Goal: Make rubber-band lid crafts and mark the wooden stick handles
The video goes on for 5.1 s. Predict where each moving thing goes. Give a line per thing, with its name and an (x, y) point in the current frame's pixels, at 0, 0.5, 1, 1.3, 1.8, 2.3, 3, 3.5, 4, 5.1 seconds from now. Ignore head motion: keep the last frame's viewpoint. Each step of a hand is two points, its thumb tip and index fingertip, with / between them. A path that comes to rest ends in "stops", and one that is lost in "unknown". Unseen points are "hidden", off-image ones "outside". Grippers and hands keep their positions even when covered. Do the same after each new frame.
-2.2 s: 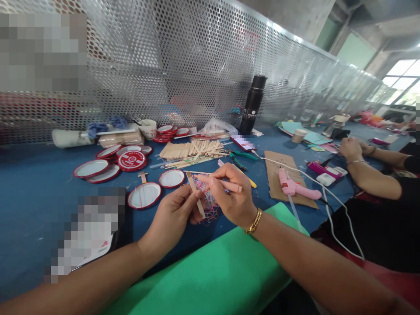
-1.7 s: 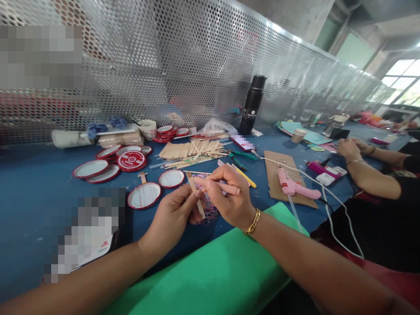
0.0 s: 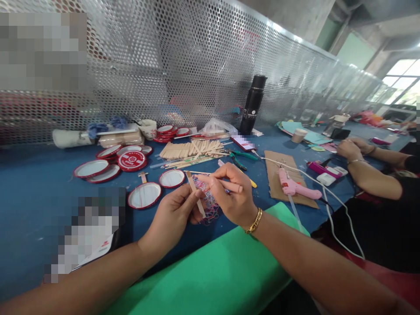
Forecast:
right hand: (211, 180)/(212, 186) (209, 182)/(209, 187) (209, 181)/(209, 187) (209, 182)/(209, 187) (211, 180)/(211, 187) (211, 180)/(211, 186) (211, 180)/(212, 187) (211, 180)/(211, 187) (210, 179)/(206, 178) (212, 179)/(212, 185)

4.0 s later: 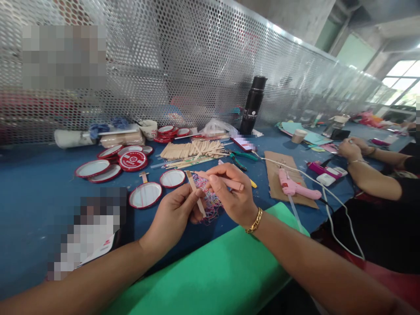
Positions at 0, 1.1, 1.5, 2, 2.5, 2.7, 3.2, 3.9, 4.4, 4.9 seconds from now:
right hand: (211, 179)/(207, 178) (212, 178)/(212, 185) stops

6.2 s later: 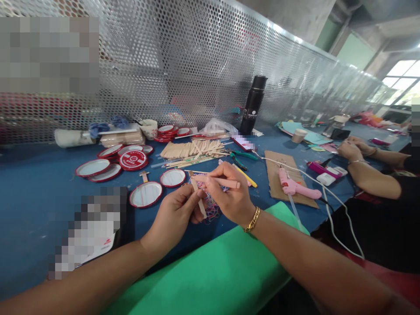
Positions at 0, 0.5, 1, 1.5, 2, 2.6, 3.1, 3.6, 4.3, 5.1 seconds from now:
pale pink marker pen: (217, 181) (221, 178) (217, 180) (220, 179) (217, 180) (219, 179) (219, 178) (220, 178) (223, 175) (222, 178)
right hand: (209, 179)/(211, 184) (212, 176)/(213, 183) (210, 178)/(211, 183) (212, 176)/(212, 182) (210, 177)/(211, 182) (211, 176)/(212, 181) (211, 175)/(211, 181) (211, 175)/(212, 181) (213, 173)/(205, 171) (214, 176)/(210, 174)

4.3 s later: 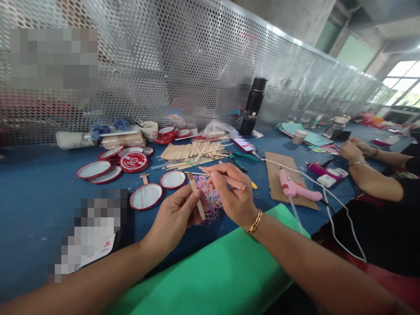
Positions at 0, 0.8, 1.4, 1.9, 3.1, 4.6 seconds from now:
pale pink marker pen: (222, 177) (221, 180) (221, 180) (221, 182) (219, 186) (219, 186)
left hand: (206, 190)/(204, 206) (207, 191)/(203, 210) (201, 195)/(196, 216) (204, 196)/(201, 218) (208, 195)/(203, 213) (207, 194)/(201, 213)
right hand: (212, 175)/(205, 173) (214, 178)/(210, 177) (214, 177)/(207, 175) (214, 180)/(209, 175) (213, 182)/(212, 186) (213, 182)/(212, 189)

